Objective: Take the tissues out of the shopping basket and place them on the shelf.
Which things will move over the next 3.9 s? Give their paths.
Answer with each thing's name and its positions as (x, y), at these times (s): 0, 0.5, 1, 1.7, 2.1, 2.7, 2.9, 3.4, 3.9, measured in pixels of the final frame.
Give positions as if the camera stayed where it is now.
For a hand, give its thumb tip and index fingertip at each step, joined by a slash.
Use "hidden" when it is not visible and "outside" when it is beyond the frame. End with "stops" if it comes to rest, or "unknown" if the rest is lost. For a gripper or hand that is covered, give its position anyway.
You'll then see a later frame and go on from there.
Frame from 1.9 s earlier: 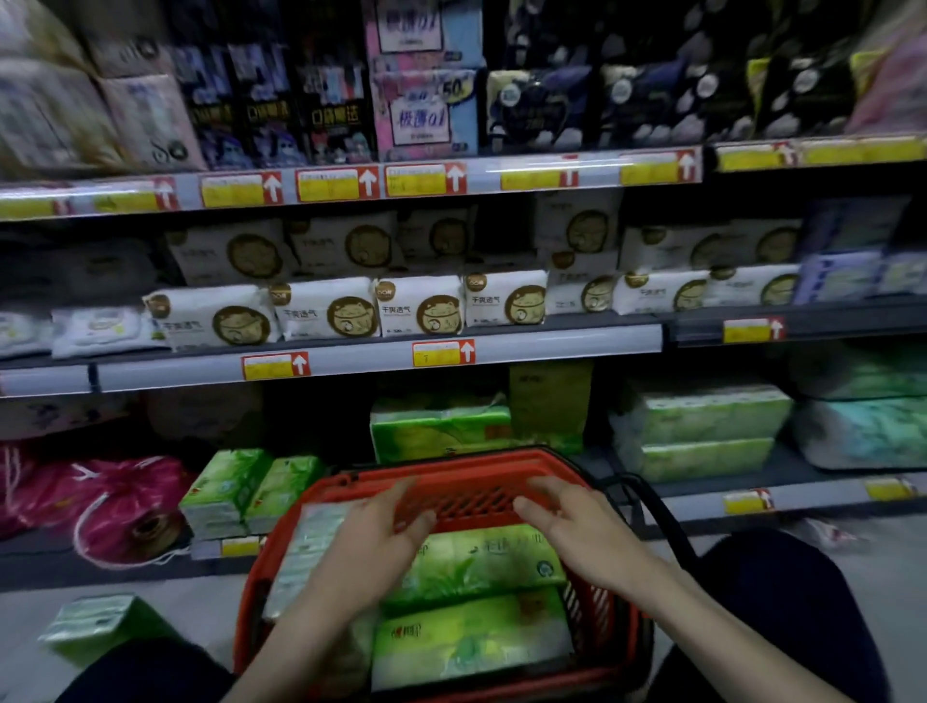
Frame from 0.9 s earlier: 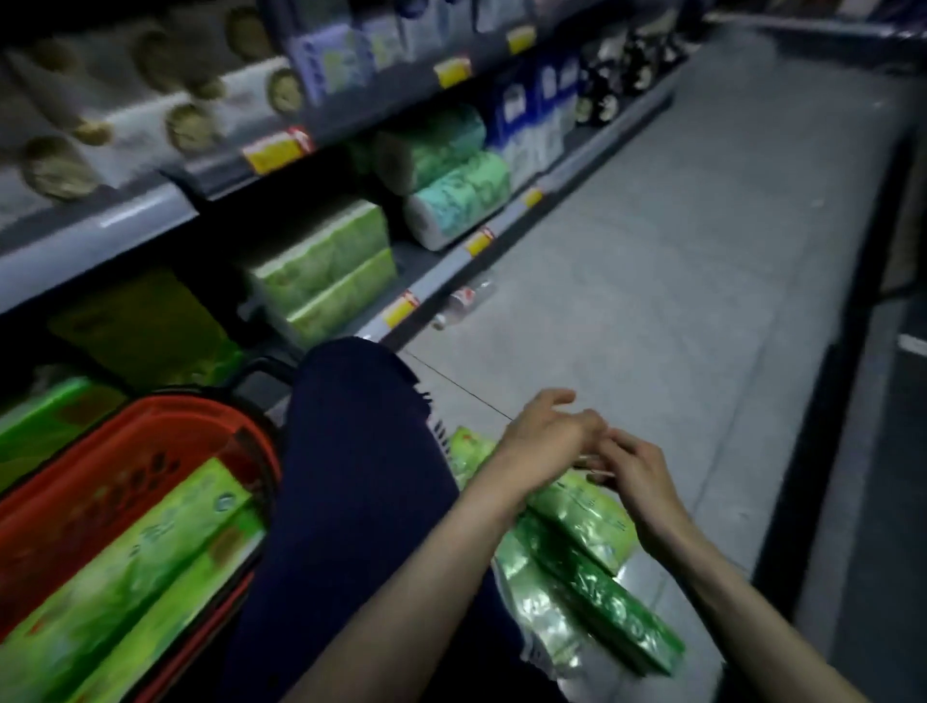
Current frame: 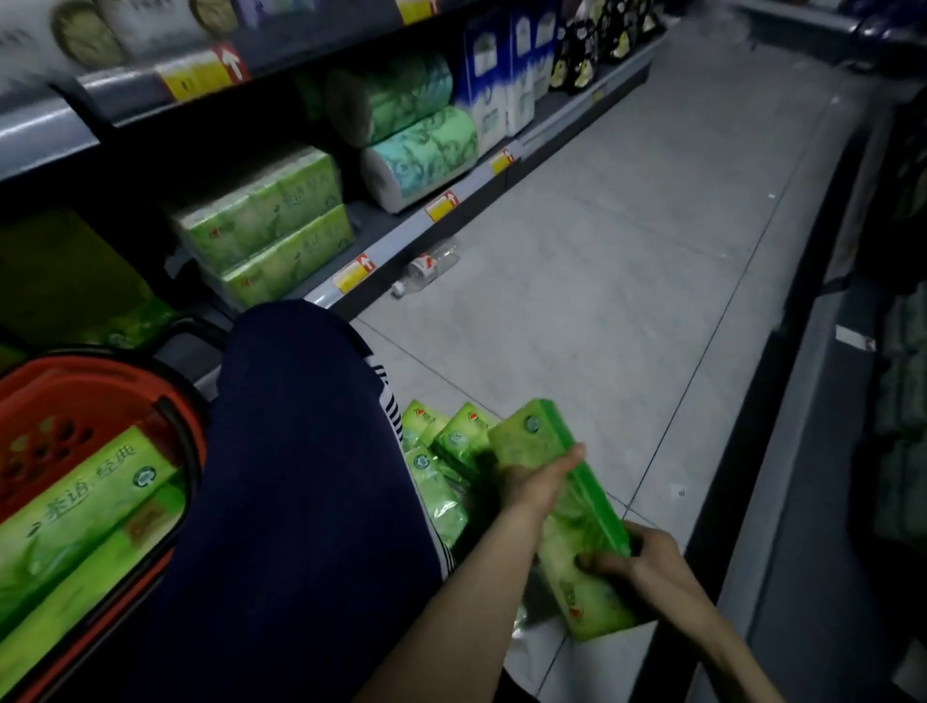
slim green tissue pack: (568, 519) (261, 310) outside outside outside outside outside outside outside
left hand: (599, 439)/(526, 463) (313, 385)/(290, 330) outside outside outside outside outside outside outside
right hand: (578, 572)/(590, 551) (340, 398)/(318, 370) outside outside outside outside outside outside outside

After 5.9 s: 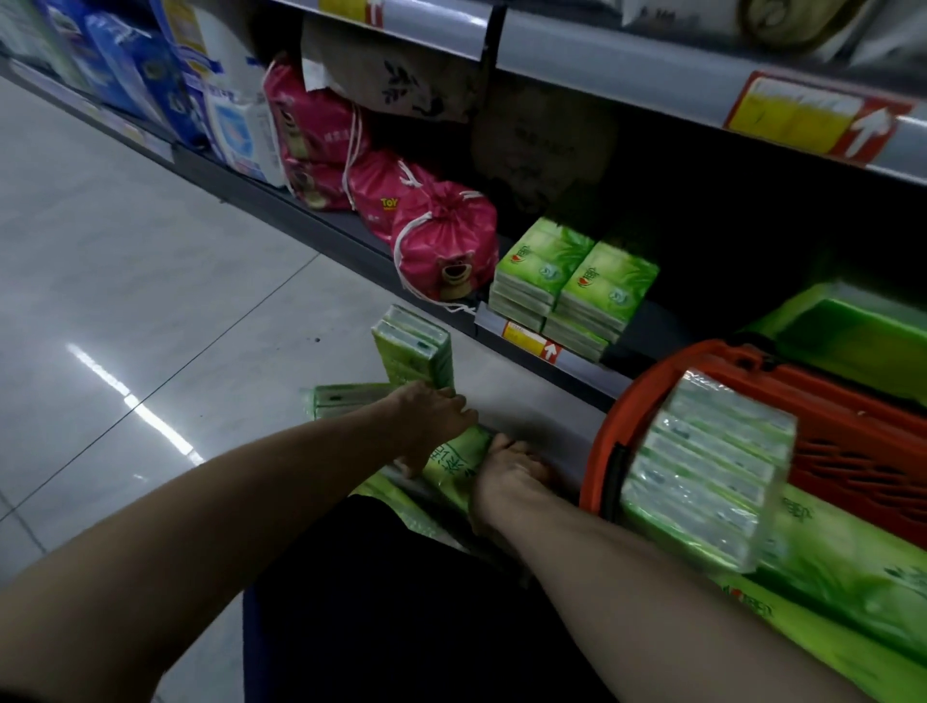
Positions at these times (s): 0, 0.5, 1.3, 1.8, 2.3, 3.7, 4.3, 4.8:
green and white tissue multipack: (449, 475) (452, 420) hidden hidden outside outside outside outside
left hand: (441, 440)/(460, 405) (392, 437)/(480, 321) unknown
right hand: (491, 475)/(507, 437) (487, 469)/(518, 373) outside unknown

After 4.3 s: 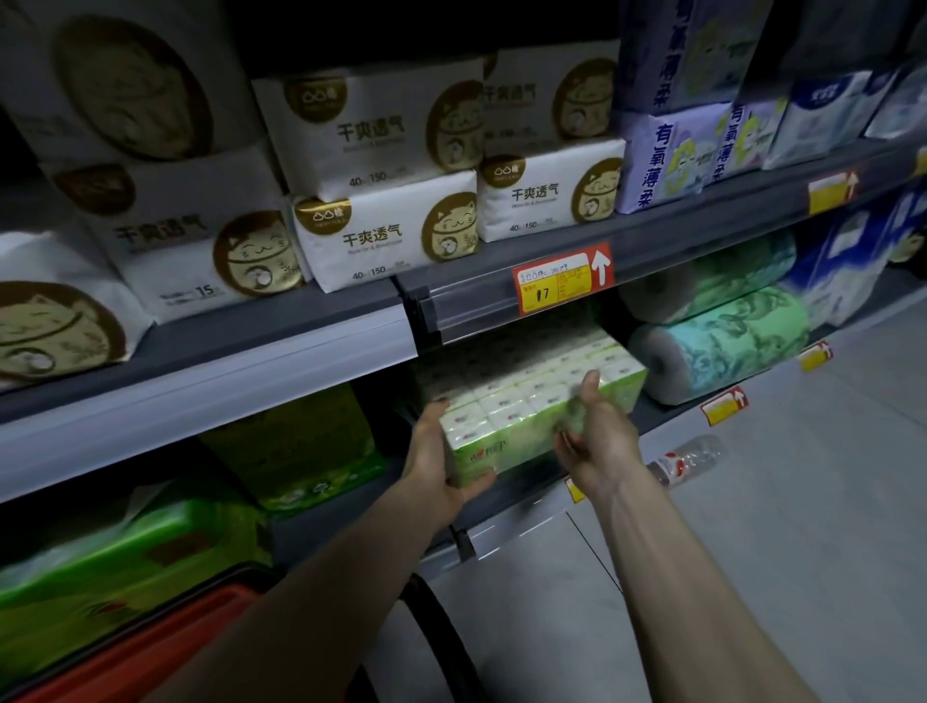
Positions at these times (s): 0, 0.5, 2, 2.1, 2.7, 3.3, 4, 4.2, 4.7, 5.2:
left hand: (458, 401)/(475, 416) (429, 440)/(475, 452) outside outside outside outside outside outside outside outside
right hand: (594, 364)/(583, 389) (597, 402)/(565, 409) outside outside outside outside outside outside outside outside

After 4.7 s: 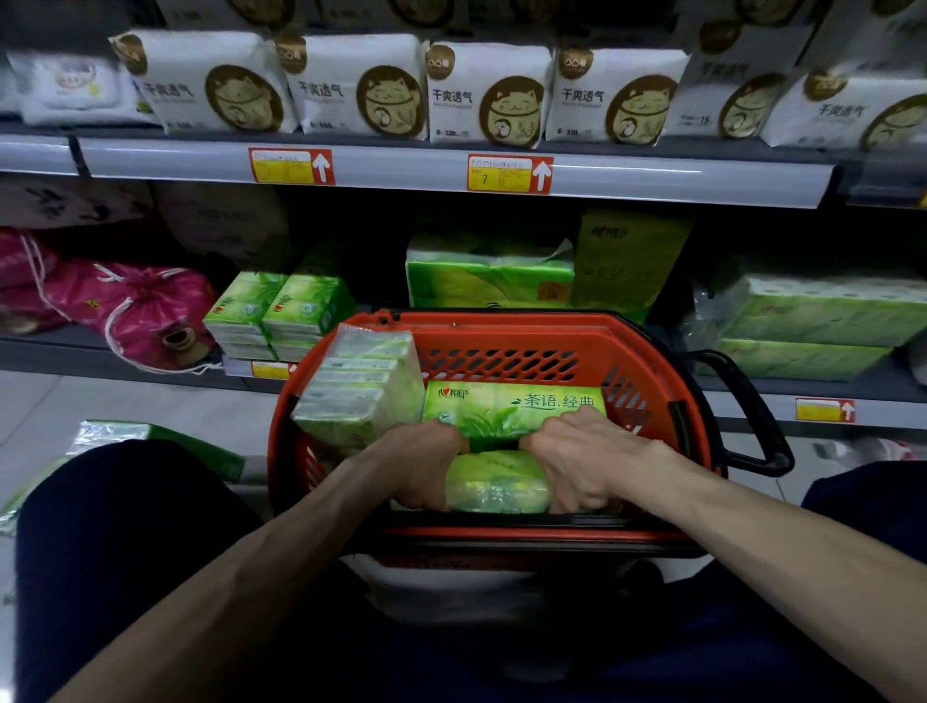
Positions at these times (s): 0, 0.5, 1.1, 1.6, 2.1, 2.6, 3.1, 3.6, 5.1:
large bright green tissue six-pack: (497, 483) (516, 475) (554, 429) (500, 350) (445, 287) (478, 331) (492, 271) (503, 244) (488, 240)
left hand: (444, 503)/(457, 466) (442, 444)/(475, 367) (461, 415)/(444, 311) (417, 306)/(379, 231) (312, 243)/(358, 250) (376, 306)/(407, 321) (407, 267)/(419, 287) (416, 245)/(421, 252) (418, 259)/(413, 236)
right hand: (564, 490)/(556, 468) (569, 466)/(542, 385) (609, 380)/(590, 325) (643, 311)/(608, 239) (562, 315)/(557, 245) (575, 332)/(554, 333) (579, 278)/(563, 279) (584, 235)/(575, 238) (557, 271)/(567, 246)

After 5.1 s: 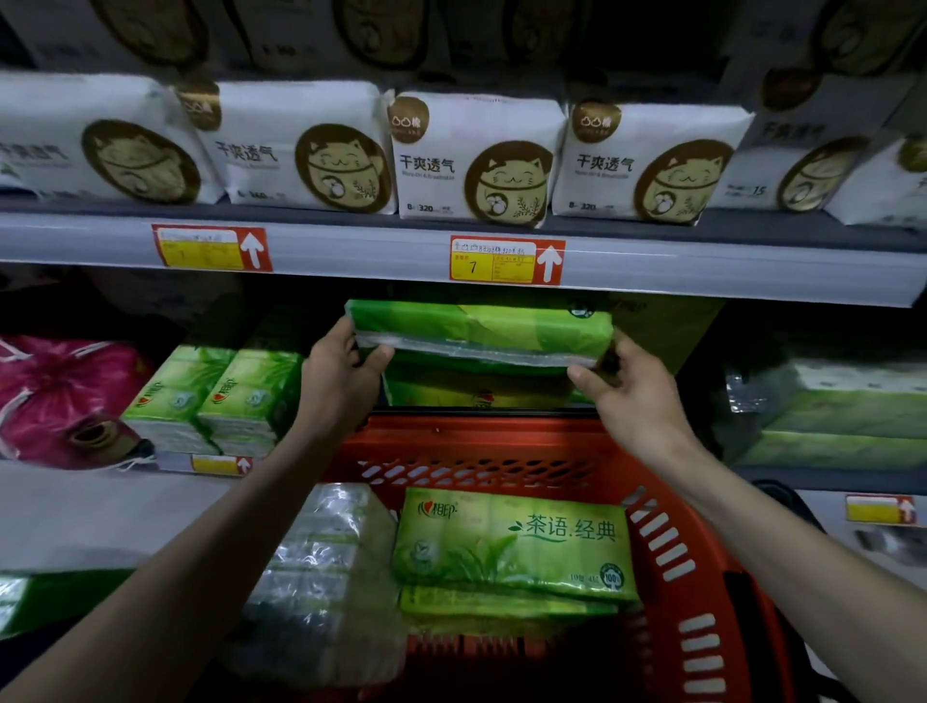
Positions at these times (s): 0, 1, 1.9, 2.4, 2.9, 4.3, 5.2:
slim green tissue pack: (514, 544) (514, 544) (514, 544) (506, 530) (512, 529) (275, 444) (141, 372)
left hand: (389, 351)/(384, 321) (443, 404)/(435, 326) (408, 535)/(434, 469) (436, 587)/(456, 485) (448, 583)/(480, 474) (218, 420)/(250, 447) (112, 408)/(125, 418)
right hand: (567, 369)/(578, 333) (536, 394)/(547, 332) (525, 532)/(515, 471) (550, 608)/(527, 482) (577, 617)/(544, 482) (297, 494)/(315, 466) (158, 430)/(193, 385)

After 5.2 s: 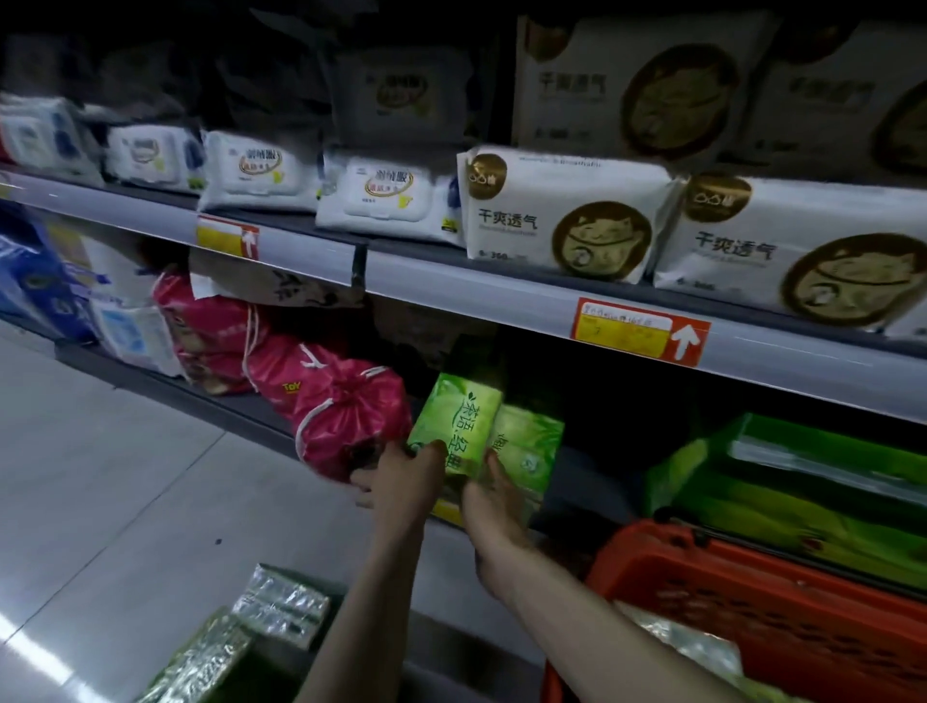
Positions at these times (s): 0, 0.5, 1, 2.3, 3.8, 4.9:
slim green tissue pack: (456, 417) (458, 405) (470, 405) (493, 448) stops
green and white tissue multipack: (681, 645) (681, 645) (681, 645) outside outside outside
left hand: (440, 451)/(423, 456) (436, 431)/(424, 428) (478, 427)/(432, 405) (738, 663)/(687, 583) (716, 587)/(629, 532) outside
right hand: (463, 481)/(485, 438) (449, 450)/(479, 426) (504, 461)/(486, 456) outside outside outside

